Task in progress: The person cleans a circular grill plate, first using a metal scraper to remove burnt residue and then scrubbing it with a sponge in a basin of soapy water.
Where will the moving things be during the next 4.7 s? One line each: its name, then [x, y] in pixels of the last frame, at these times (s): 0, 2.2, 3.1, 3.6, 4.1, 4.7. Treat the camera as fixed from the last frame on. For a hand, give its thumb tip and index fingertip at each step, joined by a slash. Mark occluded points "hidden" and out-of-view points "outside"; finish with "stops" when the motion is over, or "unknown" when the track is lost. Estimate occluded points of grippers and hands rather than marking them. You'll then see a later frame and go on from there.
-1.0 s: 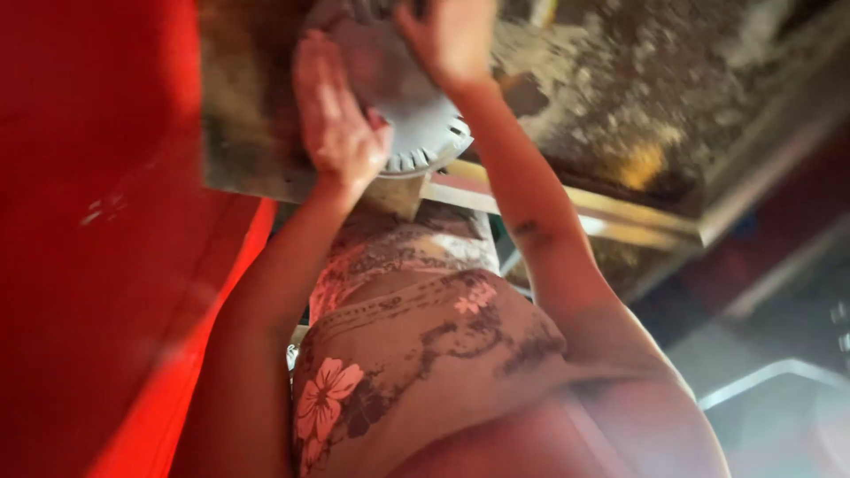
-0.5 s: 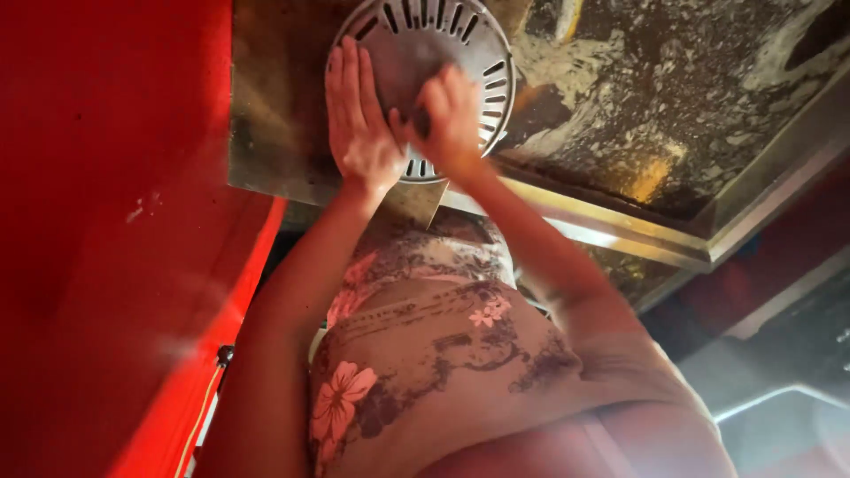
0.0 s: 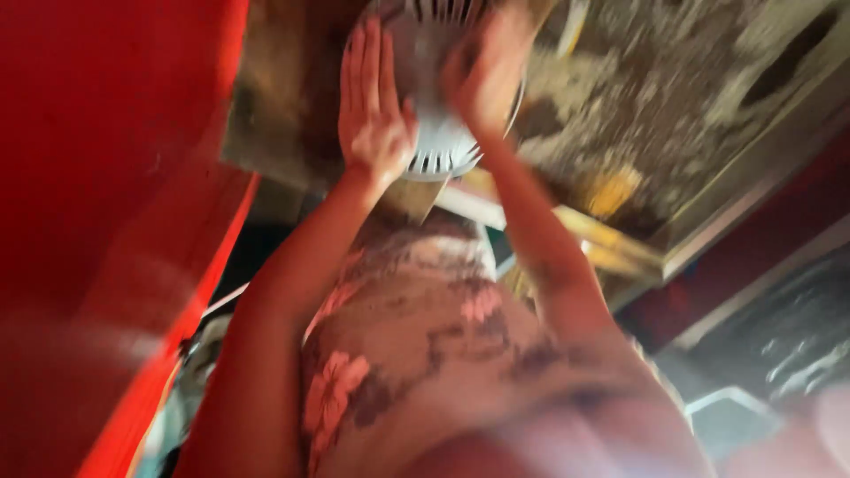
round slotted metal grill plate: [436, 82] [422, 104] [406, 116] [399, 122] [413, 112] [430, 100]
dark steel wool scrubber: [470, 58] [602, 179] [575, 157] [495, 91] [512, 106] hidden
left hand: [405, 104]/[382, 41] [390, 95]/[339, 70] unknown
right hand: [465, 43]/[496, 17] [629, 175]/[627, 165] [593, 146]/[590, 135] [463, 93]/[497, 64] [484, 102]/[516, 81] [531, 58]/[538, 60]

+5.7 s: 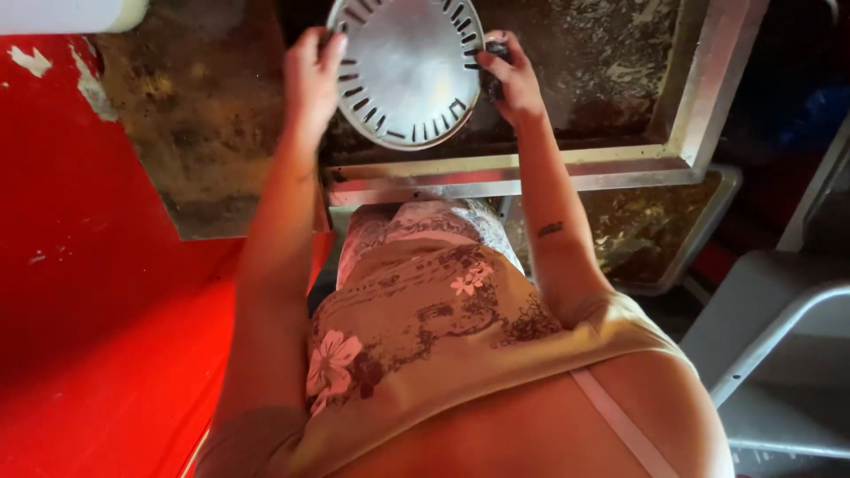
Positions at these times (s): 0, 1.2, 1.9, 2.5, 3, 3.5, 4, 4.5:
round slotted metal grill plate: [405, 66] [374, 49] [381, 54] [393, 75] [391, 73] [399, 71] [391, 59] [386, 27]
dark steel wool scrubber: [495, 66] [481, 86] [450, 97] [481, 127] [450, 119] [435, 130] [516, 96] [483, 89]
left hand: [340, 37]/[334, 38] [361, 36]/[344, 26] [378, 48]/[357, 21] [367, 38]/[364, 31] [378, 58]/[371, 48] [373, 66]/[367, 48] [383, 71]/[376, 61] [318, 13]/[322, 12]
right hand: [483, 61]/[489, 43] [486, 82]/[482, 48] [467, 83]/[463, 61] [486, 101]/[484, 90] [447, 119]/[442, 96] [438, 124]/[418, 92] [492, 86]/[499, 67] [481, 81]/[478, 61]

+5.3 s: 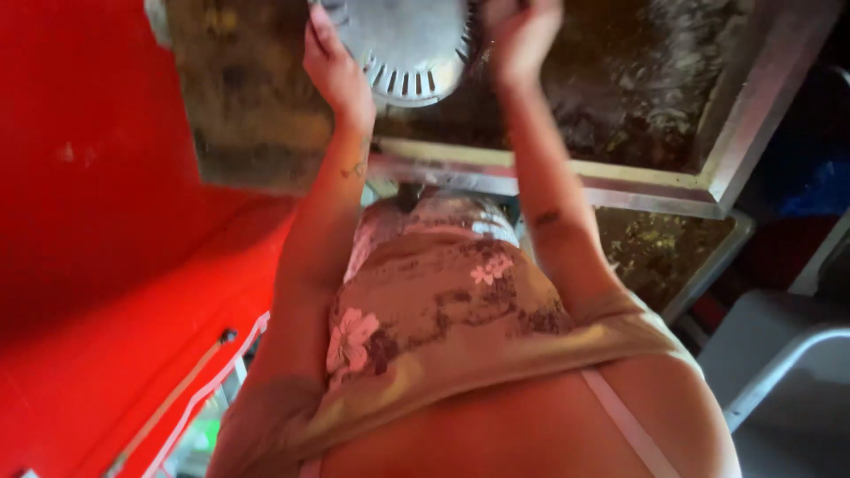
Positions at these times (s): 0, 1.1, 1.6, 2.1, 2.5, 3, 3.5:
round slotted metal grill plate: [402, 29] hidden [398, 11] [398, 22] [400, 4] [406, 21] outside
dark steel wool scrubber: [502, 24] [397, 22] [415, 27] [408, 44] [402, 56] outside outside
right hand: [506, 7]/[506, 2] [389, 28]/[399, 2] [394, 29]/[397, 16] unknown

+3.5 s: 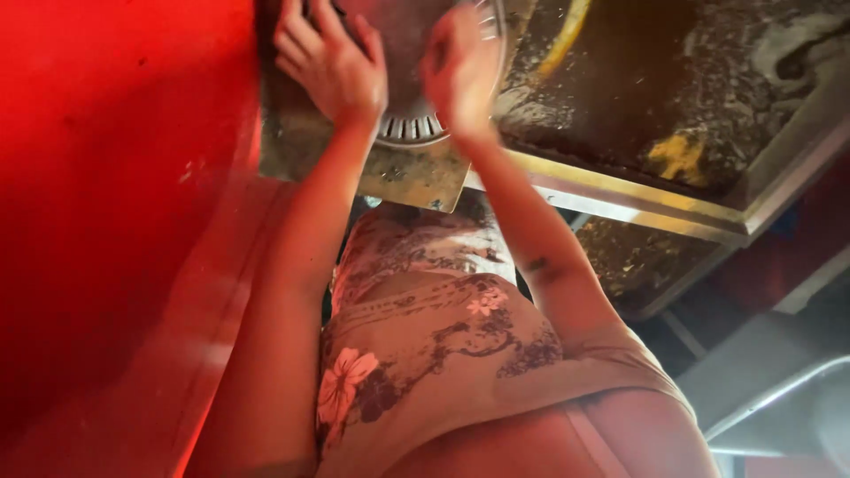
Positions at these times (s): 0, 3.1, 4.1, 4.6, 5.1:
round slotted metal grill plate: [409, 50] [396, 45] [402, 69] [413, 69] [399, 83]
dark steel wool scrubber: [440, 56] hidden hidden hidden [482, 82]
left hand: [358, 15]/outside [345, 6]/outside [333, 31]/[293, 12] [354, 29]/[317, 25] [345, 42]/[311, 34]
right hand: [440, 48]/[440, 39] [424, 43]/[429, 43] unknown

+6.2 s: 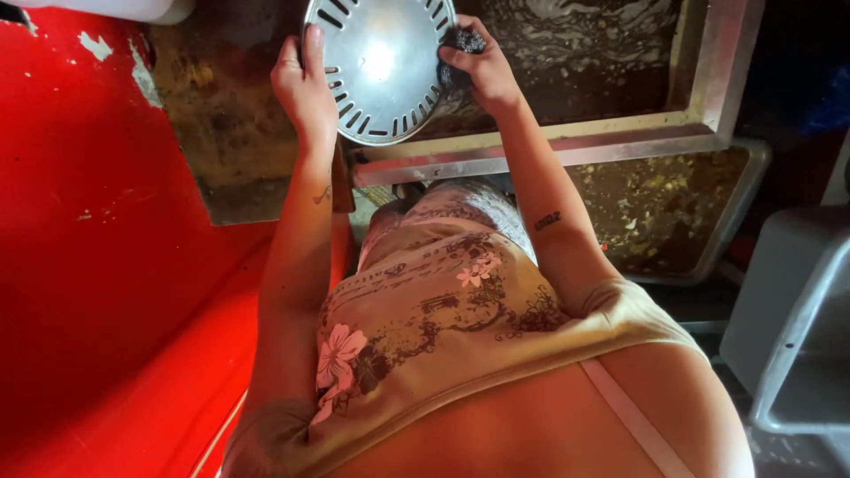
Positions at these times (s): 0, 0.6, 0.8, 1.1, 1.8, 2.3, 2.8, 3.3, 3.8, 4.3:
round slotted metal grill plate: [379, 60] [380, 40] [381, 32] [383, 33] [398, 28] [389, 29] [420, 6] [388, 33] [411, 48] [419, 29]
dark steel wool scrubber: [464, 50] [472, 50] [408, 54] [546, 69] [548, 64] [428, 34] [493, 36] [574, 58] [506, 38] [398, 5]
left hand: [311, 29]/[316, 48] [310, 12]/[317, 20] [319, 10]/[320, 10] [321, 15]/[321, 7] [343, 8]/outside [342, 3]/[332, 7] outside [353, 45]/[353, 31] [373, 74]/[375, 51] [379, 54]/[382, 31]
right hand: [449, 58]/[451, 30] [484, 42]/[471, 16] [411, 54]/[401, 17] [533, 47]/[543, 31] [530, 49]/[540, 34] [424, 35]/[422, 10] [464, 39]/[474, 24] [550, 52]/[589, 41] unknown

